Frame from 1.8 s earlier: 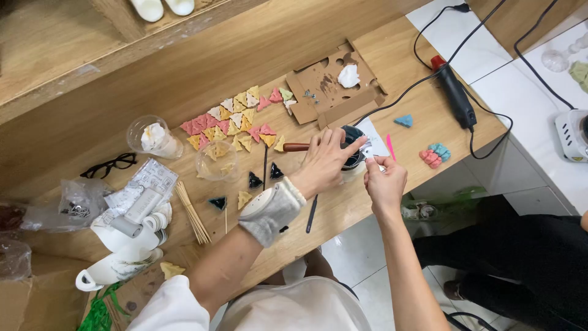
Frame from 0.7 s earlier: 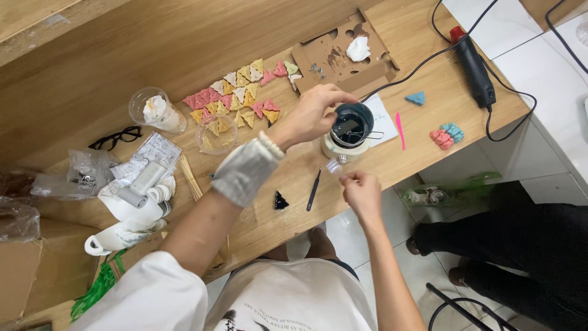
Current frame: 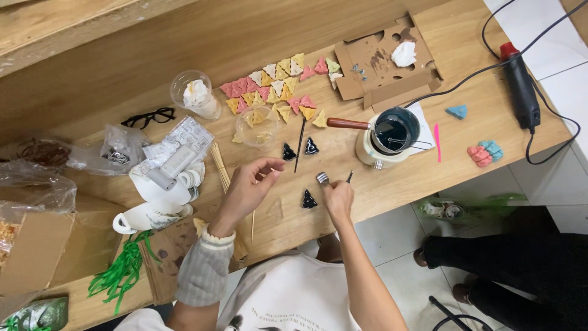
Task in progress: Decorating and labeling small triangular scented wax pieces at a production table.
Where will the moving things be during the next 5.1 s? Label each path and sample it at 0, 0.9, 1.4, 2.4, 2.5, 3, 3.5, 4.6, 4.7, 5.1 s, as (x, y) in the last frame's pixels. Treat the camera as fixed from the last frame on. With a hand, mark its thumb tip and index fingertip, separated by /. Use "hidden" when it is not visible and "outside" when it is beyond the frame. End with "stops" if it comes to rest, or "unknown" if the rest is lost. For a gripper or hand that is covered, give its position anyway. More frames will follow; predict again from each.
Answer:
white and navy striped wick spool: (324, 180) (335, 163) (337, 143) (404, 159) (407, 165) (413, 172) (381, 167) (390, 130) (357, 155) (342, 144)
left hand: (277, 173)/(283, 164) (272, 178)/(276, 169) (277, 180)/(279, 170) (389, 110)/(390, 106) (390, 110)/(389, 108) (401, 116)/(395, 112) (400, 106)/(402, 103) (370, 81)/(373, 71) (329, 90)/(333, 82) (259, 178)/(264, 165)
right hand: (327, 185)/(330, 190) (336, 168)/(336, 171) (337, 147)/(338, 151) (409, 163)/(406, 166) (414, 168)/(410, 171) (418, 176)/(414, 179) (393, 177)/(385, 180) (402, 138)/(396, 139) (372, 160)/(365, 166) (333, 164)/(352, 147)

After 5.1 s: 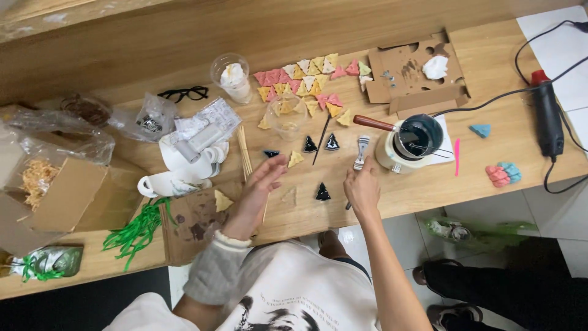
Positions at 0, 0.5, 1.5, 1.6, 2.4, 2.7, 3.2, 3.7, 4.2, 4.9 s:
white and navy striped wick spool: (361, 152) (360, 136) stops
tree mold filled with dark wax: (322, 192) (322, 192) (322, 192) (322, 192) (322, 192) (322, 192) (322, 192) (323, 178) (325, 163) (324, 152)
thin wick with metal tab: hidden hidden hidden hidden hidden (276, 193) (304, 180) (228, 177) (224, 176) (230, 178)
left hand: (282, 170)/(286, 159) (322, 180)/(326, 153) (170, 118)/(169, 115) (169, 118)/(167, 115) (188, 138)/(187, 138) (278, 192)/(279, 186) (286, 183)/(283, 177) (230, 181)/(226, 177) (227, 179)/(221, 180) (225, 174)/(232, 175)
right hand: (351, 169)/(371, 156) (339, 146)/(336, 138) (330, 143)/(312, 167) (334, 145)/(316, 166) (322, 157)/(320, 158) (278, 197)/(276, 191) (318, 170)/(319, 166) (313, 187)/(329, 174) (316, 172)/(331, 161) (280, 194)/(294, 166)

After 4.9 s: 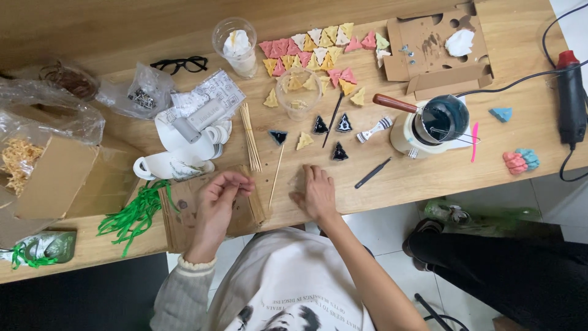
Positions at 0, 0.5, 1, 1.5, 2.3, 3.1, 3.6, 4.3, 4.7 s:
clear tree-shaped mold: (300, 183) (343, 153) (390, 152) (386, 149) (438, 130) (441, 128) (420, 122) (351, 156) (340, 188)
metal ladle with wire handle: (457, 136) (457, 136) (467, 141) (470, 128) (494, 123) (496, 125) (467, 135) (460, 134) (460, 134)
thin wick with metal tab: (242, 184) hidden hidden hidden hidden hidden hidden (336, 178) (319, 205)
left hand: (235, 179)/(244, 181) (331, 152)/(340, 152) (388, 152)/(392, 152) (387, 147)/(389, 147) (439, 123)/(441, 127) (435, 123)/(439, 127) (408, 125)/(416, 125) (334, 166)/(346, 166) (324, 197)/(337, 194)
right hand: (291, 195)/(306, 165) (341, 174)/(352, 130) (486, 141)/(506, 150) (487, 129)/(493, 144) (551, 122)/(535, 140) (569, 124)/(537, 145) (511, 126)/(493, 147) (372, 160)/(364, 157) (335, 188)/(323, 180)

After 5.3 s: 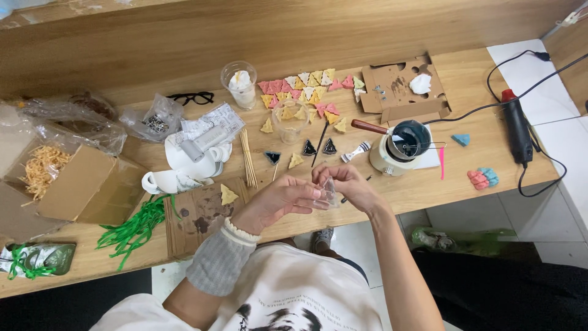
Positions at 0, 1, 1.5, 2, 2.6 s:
clear tree-shaped mold: (327, 193) (304, 176) (302, 187) (319, 189) (319, 189)
left hand: (316, 193)/(327, 197) (294, 177)/(299, 179) (298, 188)/(300, 190) (308, 184)/(301, 179) (309, 298)/(298, 295)
right hand: (320, 184)/(321, 189) (348, 207)/(330, 207) (381, 217)/(365, 217) (435, 213)/(418, 216) (405, 201)/(399, 213)

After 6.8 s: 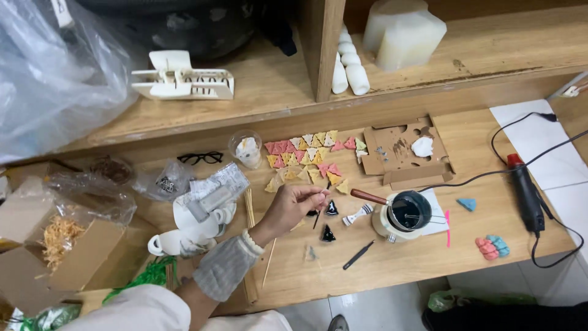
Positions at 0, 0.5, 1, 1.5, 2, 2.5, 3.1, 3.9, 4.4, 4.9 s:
clear tree-shaped mold: (311, 253) (311, 253) (311, 253) (315, 255) (319, 258) (324, 261) stops
thin wick with metal tab: (325, 191) (318, 205) (279, 270) (308, 287) (324, 273) (324, 275) (323, 274) hidden hidden (320, 269)
left hand: (323, 201)/(328, 198) (314, 213)/(321, 208) (276, 274)/(286, 266) (301, 300)/(309, 290) (324, 283)/(325, 275) (319, 282)/(314, 263) (321, 282)/(314, 256) (316, 282)/(319, 259) stops

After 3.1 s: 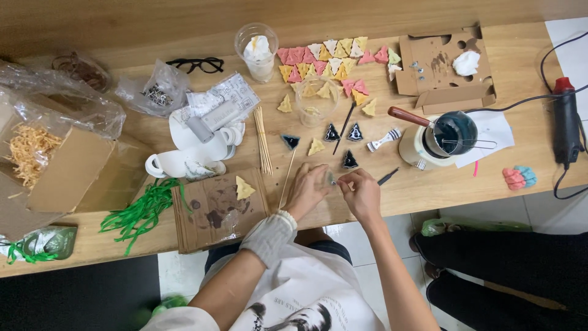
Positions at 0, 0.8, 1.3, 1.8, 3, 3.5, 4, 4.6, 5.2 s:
black tweezers: (388, 177) (388, 177) (388, 177) (388, 177) (337, 185) (333, 182) stops
right hand: (339, 182)/(342, 180) (334, 181)/(334, 180) (330, 177)/(333, 178) (343, 201)/(331, 185) (342, 190)/(346, 193) (341, 184)/(344, 188) stops

